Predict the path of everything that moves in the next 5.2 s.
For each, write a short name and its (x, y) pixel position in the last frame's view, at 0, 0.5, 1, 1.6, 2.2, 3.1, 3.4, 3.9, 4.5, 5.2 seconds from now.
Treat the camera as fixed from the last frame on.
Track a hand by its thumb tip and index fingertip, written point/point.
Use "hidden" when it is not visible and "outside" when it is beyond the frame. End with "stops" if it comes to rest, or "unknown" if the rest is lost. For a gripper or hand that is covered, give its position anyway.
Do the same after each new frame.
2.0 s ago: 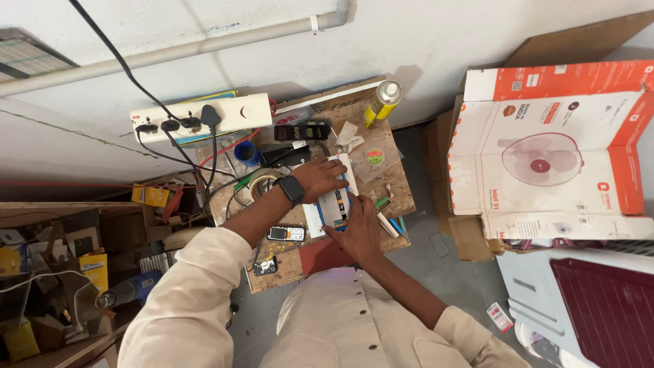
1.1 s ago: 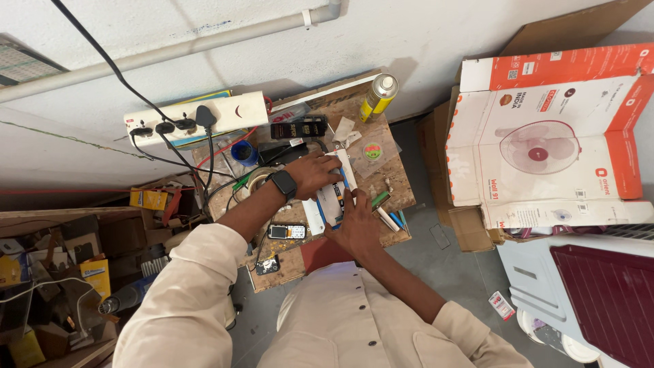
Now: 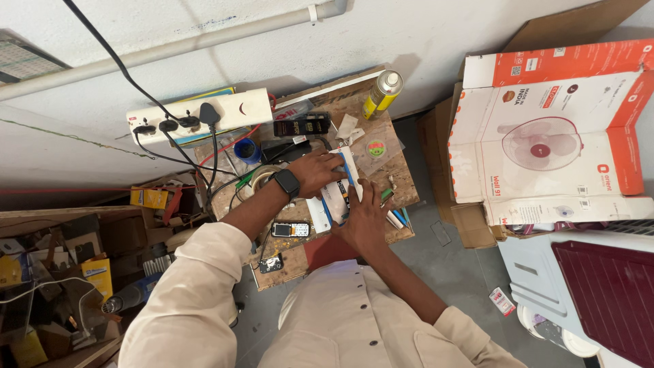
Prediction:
small wire spool with green and orange label: (376, 148) (376, 148) (376, 148) (376, 148) (376, 148) (376, 148) (376, 148) (376, 148) (376, 148) (393, 164)
left hand: (317, 198)/(346, 176) (317, 199)/(346, 175) (325, 208)/(351, 176) (324, 206)/(349, 179) (326, 211)/(345, 179) (330, 232)/(358, 199) (329, 231)/(356, 203) (312, 202)/(337, 158) (332, 167)/(327, 155) (389, 143)/(389, 133)
right hand: (335, 225)/(353, 188) (335, 228)/(352, 187) (342, 224)/(369, 185) (337, 224)/(362, 202) (340, 228)/(361, 204) (337, 228)/(361, 207) (336, 228)/(361, 208) (337, 227)/(368, 201) (388, 188)/(401, 175) (397, 179)/(401, 175)

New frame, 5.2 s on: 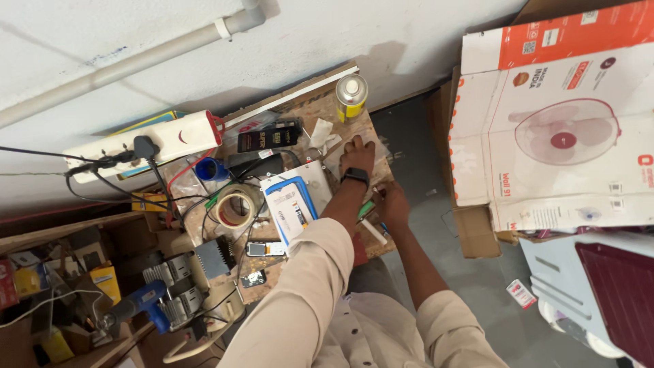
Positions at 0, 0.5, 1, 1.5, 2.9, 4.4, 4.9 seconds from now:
small wire spool with green and orange label: (358, 193) (372, 207) (275, 240) hidden hidden hidden hidden
left hand: (367, 155)/(367, 144) (377, 215)/(374, 197) (282, 251)/(283, 236) (271, 180)/(265, 179) (234, 225)/(242, 217) (263, 289)/(265, 271) (247, 253)/(245, 251)
right hand: (377, 194)/(381, 189) (422, 180)/(418, 176) (386, 175)/(381, 167) (363, 208)/(357, 196) (342, 219)/(339, 216) (360, 224)/(359, 222) (325, 190)/(315, 188)

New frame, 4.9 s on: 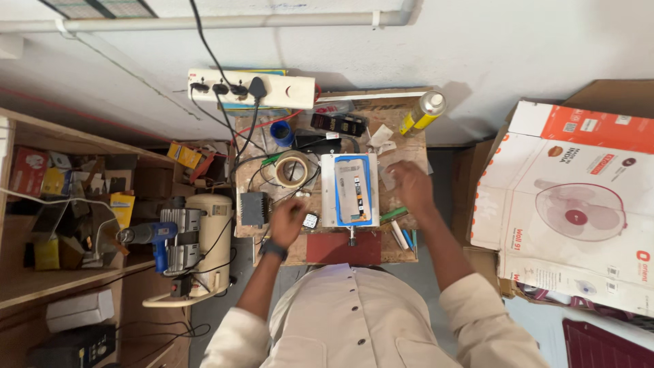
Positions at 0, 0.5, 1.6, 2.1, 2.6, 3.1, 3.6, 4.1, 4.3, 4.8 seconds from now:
small wire spool with green and orange label: hidden hidden hidden hidden hidden hidden hidden hidden (409, 212) (414, 185)
left hand: (307, 207)/(304, 205) (311, 176)/(308, 176) (297, 213)/(297, 214) (311, 221)/(310, 222) (303, 230)/(300, 233) (298, 210)/(298, 209) (248, 190)/(246, 191) (413, 222)/(405, 215) (426, 221)/(415, 189) (342, 187)/(377, 172)
right hand: (397, 176)/(390, 171) (410, 167)/(405, 163) (397, 197)/(389, 191) (409, 214)/(406, 209) (400, 228)/(399, 223) (380, 256)/(378, 253) (374, 262)/(368, 258) (395, 241)/(397, 224) (423, 218)/(420, 208) (427, 189)/(436, 169)

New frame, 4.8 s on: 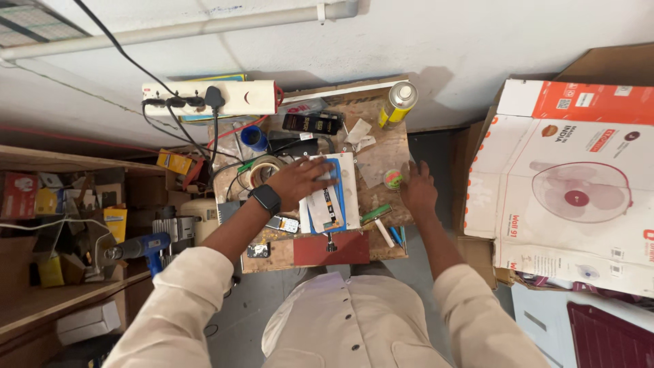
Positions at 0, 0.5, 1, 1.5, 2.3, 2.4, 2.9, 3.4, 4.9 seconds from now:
phone display panel: (323, 199) (320, 205) (319, 204) (320, 204) (318, 202) (319, 202) (319, 203) (322, 205) (339, 208)
left hand: (307, 195)/(340, 177) (300, 196)/(328, 184) (296, 198)/(328, 183) (298, 194)/(327, 183) (298, 191)/(324, 182) (298, 190)/(324, 182) (299, 190)/(318, 183) (311, 184)/(312, 182) (316, 229)/(317, 218)
right hand: (403, 184)/(411, 163) (315, 245)/(342, 209) (318, 239)/(339, 209) (318, 237)/(339, 209) (316, 237)/(339, 208) (317, 237)/(340, 209) (309, 234)/(330, 203) (324, 220)/(332, 199) (360, 223)/(359, 217)

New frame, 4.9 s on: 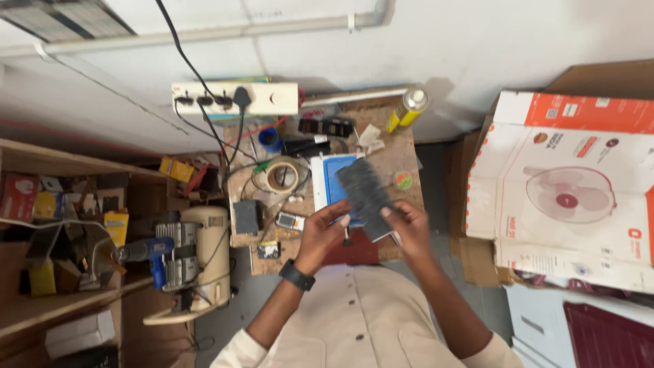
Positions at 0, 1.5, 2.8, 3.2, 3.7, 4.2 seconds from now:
phone display panel: (367, 199) (265, 252) (295, 263) (231, 258) (225, 278) (215, 259)
left hand: (345, 220)/(344, 210) (236, 243)/(291, 226) (291, 282)/(312, 215) (267, 270)/(227, 233) (250, 281)/(203, 259) (235, 266)/(198, 236)
right hand: (386, 214)/(384, 209) (366, 229)/(368, 208) (333, 300)/(335, 299) (358, 225)/(360, 206) (334, 205)/(358, 177) (340, 204)/(362, 188)

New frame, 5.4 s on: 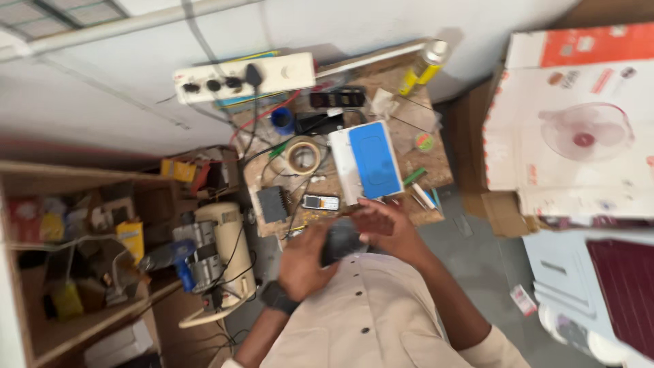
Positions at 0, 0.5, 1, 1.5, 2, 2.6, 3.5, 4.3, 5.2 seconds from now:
phone display panel: (342, 241) (308, 261) (305, 258) (343, 254) (339, 223) (346, 226) (368, 145) (369, 154) (371, 154)
left hand: (340, 263)/(332, 218) (287, 271)/(287, 259) (297, 275)/(291, 268) (327, 280)/(320, 269) (269, 252)/(267, 245) (334, 217)/(334, 211) (359, 135)/(353, 114) (356, 130)/(344, 115) (358, 138)/(354, 125)
right hand: (368, 238)/(366, 206) (325, 230)/(322, 225) (305, 245)/(301, 240) (349, 243)/(337, 234) (345, 212)/(337, 208) (360, 222)/(350, 211) (378, 137)/(379, 114) (378, 146)/(379, 122) (383, 146)/(380, 121)

